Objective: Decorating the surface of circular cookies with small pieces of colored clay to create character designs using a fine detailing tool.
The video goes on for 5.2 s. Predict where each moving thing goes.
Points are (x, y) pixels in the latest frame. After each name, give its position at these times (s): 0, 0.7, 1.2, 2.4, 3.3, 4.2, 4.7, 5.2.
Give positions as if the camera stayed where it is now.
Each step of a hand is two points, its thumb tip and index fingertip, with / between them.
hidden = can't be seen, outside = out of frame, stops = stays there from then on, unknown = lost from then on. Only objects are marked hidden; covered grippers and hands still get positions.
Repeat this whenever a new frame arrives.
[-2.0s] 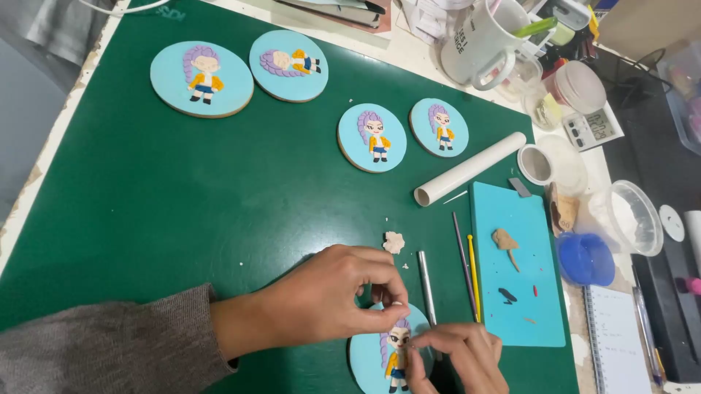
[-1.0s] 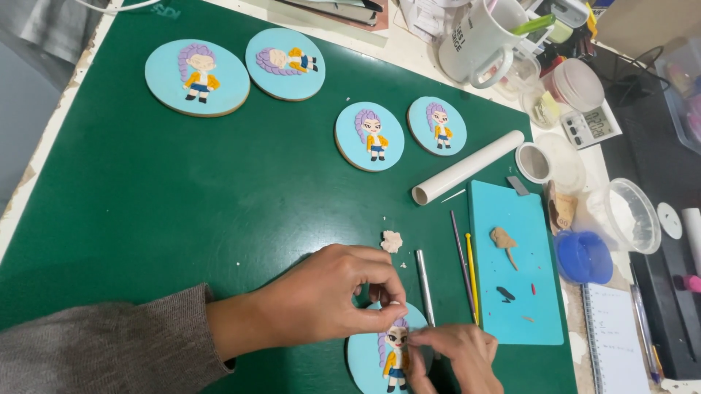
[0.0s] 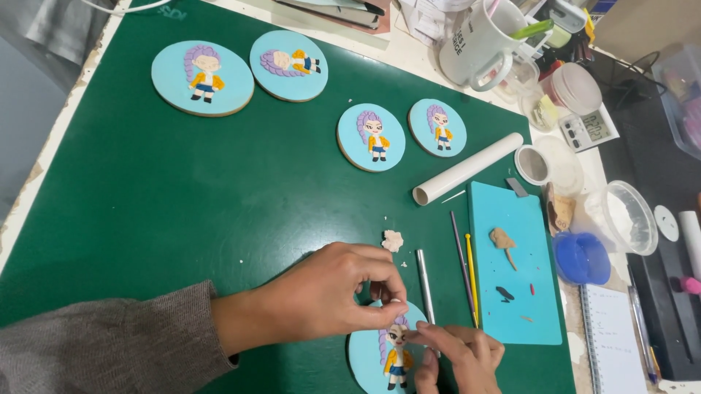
right hand: (434, 353)/(420, 318) (409, 314)/(409, 312) (411, 315)/(411, 311) (416, 319)/(413, 321) (408, 314)/(407, 318) (413, 317)/(416, 325) (414, 320)/(413, 324) (414, 327)/(410, 327)

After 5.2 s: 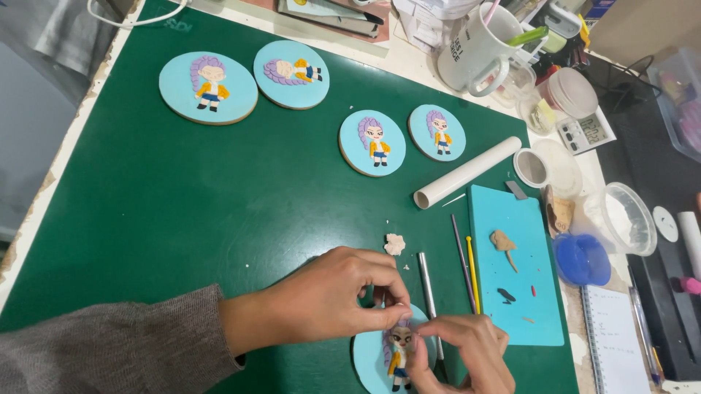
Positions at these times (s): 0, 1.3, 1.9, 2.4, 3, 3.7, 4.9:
right hand: (418, 329)/(414, 328) (406, 346)/(396, 337) (408, 347)/(396, 337) (406, 346)/(395, 332) (431, 355)/(419, 310) (435, 363)/(425, 311) (442, 363)/(433, 311)

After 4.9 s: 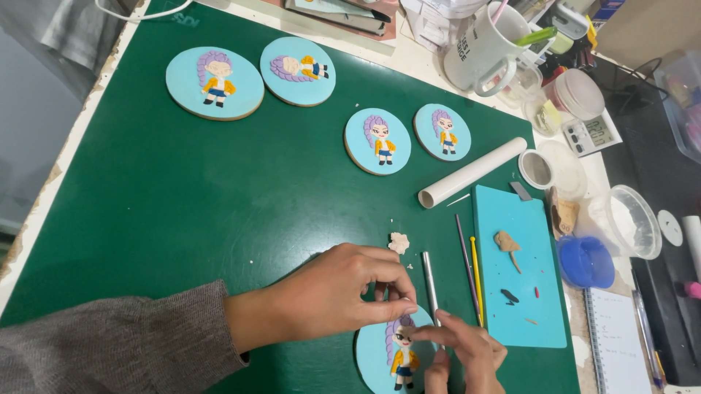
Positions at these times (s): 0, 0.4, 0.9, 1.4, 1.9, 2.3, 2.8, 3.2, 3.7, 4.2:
tiny piece of pale clay: hidden hidden hidden hidden hidden hidden hidden (409, 296) (413, 296) (418, 309)
left hand: (407, 306)/(402, 314) (407, 306)/(405, 315) (409, 304)/(403, 314) (408, 307)/(404, 313) (410, 306)/(404, 314) (408, 306)/(404, 315) (407, 307)/(404, 313) (409, 303)/(411, 308) (408, 304)/(422, 299) (404, 318)/(418, 299)
right hand: (445, 363)/(436, 311) (443, 359)/(436, 313) (444, 354)/(438, 313) (442, 356)/(434, 310) (441, 350)/(440, 314) (441, 360)/(435, 312) (444, 353)/(442, 317) (458, 360)/(452, 316) (458, 355)/(463, 313) (426, 323)/(423, 308)

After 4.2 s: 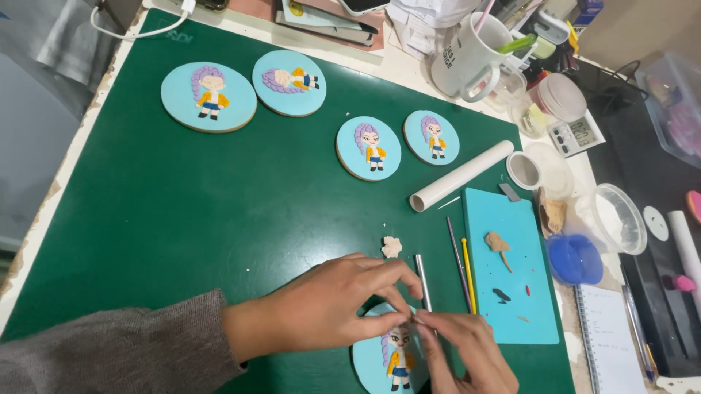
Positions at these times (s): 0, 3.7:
tiny piece of pale clay: (413, 311) (437, 327)
left hand: (397, 320)/(411, 301) (382, 384)/(367, 375)
right hand: (419, 324)/(416, 310) (453, 359)/(452, 391)

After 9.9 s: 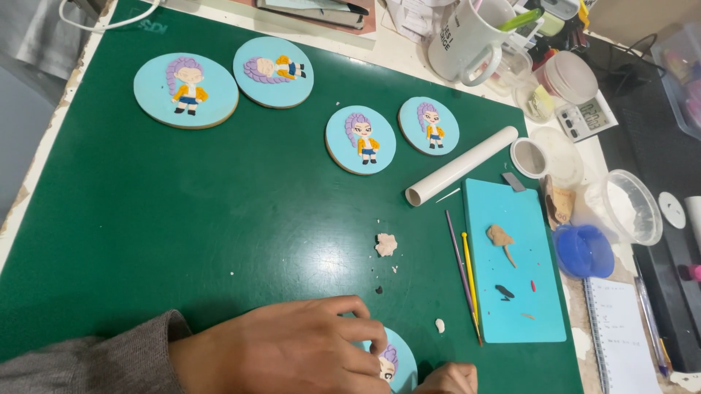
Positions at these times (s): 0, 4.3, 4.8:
round blue cookie with detailed girl face: (378, 368) (295, 177) (289, 169)
left hand: (367, 387)/(353, 393) (300, 211)/(317, 159) (266, 96)/(244, 17)

